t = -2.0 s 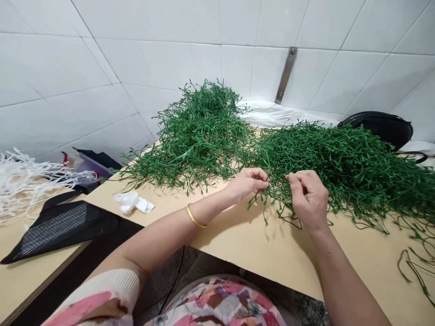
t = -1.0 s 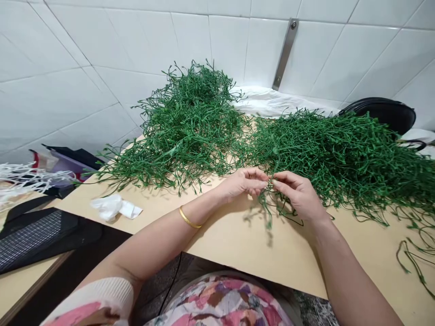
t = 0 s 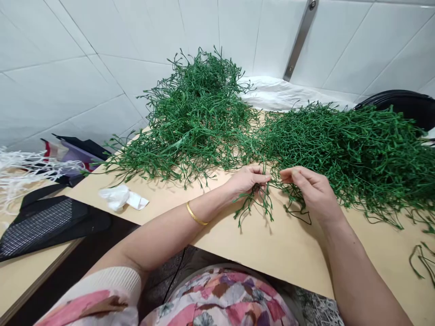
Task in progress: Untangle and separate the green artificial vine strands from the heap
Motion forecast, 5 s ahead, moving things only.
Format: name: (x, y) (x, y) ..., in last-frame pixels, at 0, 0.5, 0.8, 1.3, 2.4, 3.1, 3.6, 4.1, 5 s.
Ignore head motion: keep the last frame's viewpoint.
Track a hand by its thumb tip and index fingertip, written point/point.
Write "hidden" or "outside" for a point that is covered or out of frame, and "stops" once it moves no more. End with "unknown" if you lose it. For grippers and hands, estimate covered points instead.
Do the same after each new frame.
left hand: (275, 178)/(267, 179) (279, 183)/(271, 183) (277, 186)/(273, 183) (275, 184)/(269, 183) (273, 184)/(268, 184) (284, 171)/(272, 183) (275, 165)/(265, 178) (273, 167)/(261, 181) (266, 169)/(265, 177)
right hand: (288, 176)/(279, 177) (281, 181)/(279, 190) (284, 177)/(284, 187) (277, 187)/(268, 180) (278, 183)/(268, 179) (278, 175)/(279, 186) (322, 160)/(317, 161) (280, 179)/(272, 169) (268, 191)/(270, 199)

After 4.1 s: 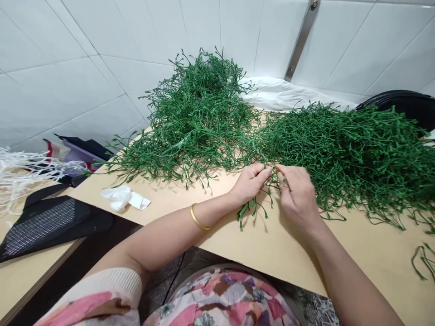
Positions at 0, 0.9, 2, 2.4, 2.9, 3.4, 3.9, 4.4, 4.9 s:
small bunch of green vine strands: (258, 196) (255, 198) (268, 198) (272, 194) (290, 195) (279, 192) (274, 194) (277, 191) (278, 188)
left hand: (275, 168)/(263, 182) (268, 169)/(266, 178) (276, 170)/(278, 174) (274, 165)/(269, 177) (284, 188)/(278, 185) (276, 185)/(269, 182) (279, 183)/(269, 184) (277, 185)/(275, 183) (274, 181)/(271, 182)
right hand: (282, 180)/(274, 169) (270, 191)/(272, 200) (290, 177)/(290, 182) (276, 191)/(272, 187) (282, 181)/(280, 181) (289, 176)/(284, 172) (279, 185)/(272, 179) (288, 180)/(279, 176) (290, 179)/(283, 172)

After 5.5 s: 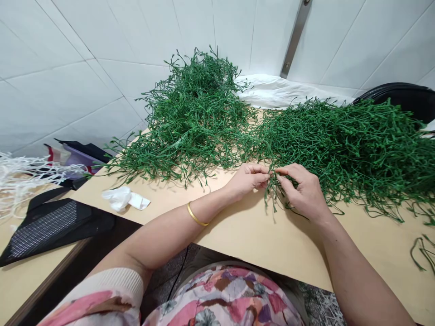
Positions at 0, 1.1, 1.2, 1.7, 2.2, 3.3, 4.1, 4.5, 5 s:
small bunch of green vine strands: (273, 187) (264, 192) (263, 192) (258, 188) (266, 186) (269, 186) (271, 191) (272, 191) (274, 193)
left hand: (272, 179)/(273, 181) (279, 181)/(271, 181) (278, 182)/(270, 183) (274, 175)/(268, 176) (272, 177)/(267, 175) (270, 178)/(258, 179) (269, 180)/(260, 183) (268, 182)/(262, 184) (271, 187)/(264, 187)
right hand: (280, 178)/(273, 175) (278, 176)/(278, 185) (277, 178)/(279, 188) (291, 169)/(287, 179) (287, 167)/(285, 177) (307, 156)/(297, 161) (269, 185)/(266, 177) (271, 182)/(269, 181) (275, 185)/(271, 185)

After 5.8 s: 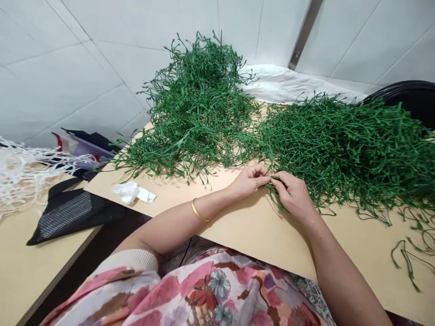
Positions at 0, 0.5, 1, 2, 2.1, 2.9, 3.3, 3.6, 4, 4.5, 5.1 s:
left hand: (274, 180)/(265, 180) (272, 182)/(269, 187) (269, 175)/(265, 173) (272, 182)/(264, 181) (272, 182)/(264, 182) (270, 186)/(263, 185) (272, 191)/(264, 190) (275, 190)/(265, 189) (276, 182)/(264, 184) (275, 183)/(264, 182) (277, 177)/(266, 189)
right hand: (274, 181)/(268, 183) (275, 181)/(278, 192) (295, 170)/(302, 163) (275, 181)/(273, 187) (276, 180)/(270, 183) (273, 184)/(265, 180) (273, 184)/(276, 194) (288, 173)/(284, 181) (273, 186)/(271, 183) (276, 181)/(275, 186) (270, 185)/(266, 190)

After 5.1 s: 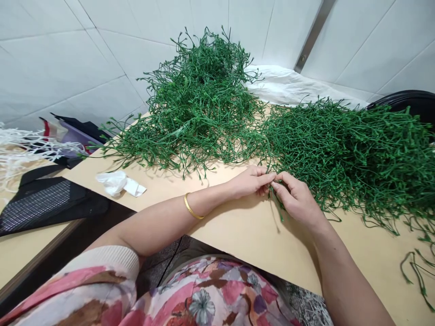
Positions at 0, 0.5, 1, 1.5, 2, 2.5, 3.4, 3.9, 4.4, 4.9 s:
small bunch of green vine strands: (275, 192) (268, 194) (269, 181) (270, 184) (270, 182) (263, 177) (277, 180) (244, 145) hidden hidden
left hand: (282, 174)/(269, 188) (282, 174)/(271, 188) (274, 162)/(264, 175) (272, 162)/(268, 175) (274, 163)/(268, 177) (260, 153)/(266, 160) (285, 195)/(275, 201) (253, 143)/(254, 141) (223, 166)/(218, 153) (256, 159)/(259, 163)
right hand: (273, 184)/(269, 189) (273, 185)/(268, 193) (286, 188)/(284, 200) (296, 175)/(300, 161) (273, 182)/(268, 180) (268, 186)/(264, 191) (278, 163)/(275, 171) (278, 190)/(285, 205) (276, 190)/(274, 196) (274, 194)/(272, 200)

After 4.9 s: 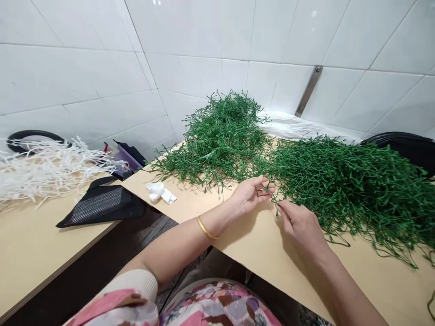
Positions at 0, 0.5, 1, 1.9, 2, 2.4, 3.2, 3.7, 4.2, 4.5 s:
single green vine strand: (272, 195) (247, 192) (249, 210) (244, 200) (243, 200) (245, 198) (249, 202) (249, 206) (232, 196) (232, 193)
loose tangle of green vine strands: hidden (272, 173) (278, 196) (279, 193) (279, 193) (272, 187) (275, 189) (275, 191) (278, 192) (275, 189)
left hand: (265, 178)/(267, 181) (261, 158)/(262, 162) (267, 183)/(258, 184) (265, 171)/(262, 175) (265, 170)/(261, 175) (259, 164)/(259, 169) (262, 167)/(260, 173) (263, 169)/(261, 175) (272, 185)/(271, 193) (270, 180)/(266, 176)
right hand: (280, 209)/(279, 215) (283, 207)/(284, 206) (298, 197)/(287, 198) (289, 195)/(291, 208) (292, 196)/(291, 204) (274, 243)/(265, 228) (298, 201)/(294, 192) (283, 194)/(281, 191) (291, 185)/(286, 190) (287, 190)/(282, 189)

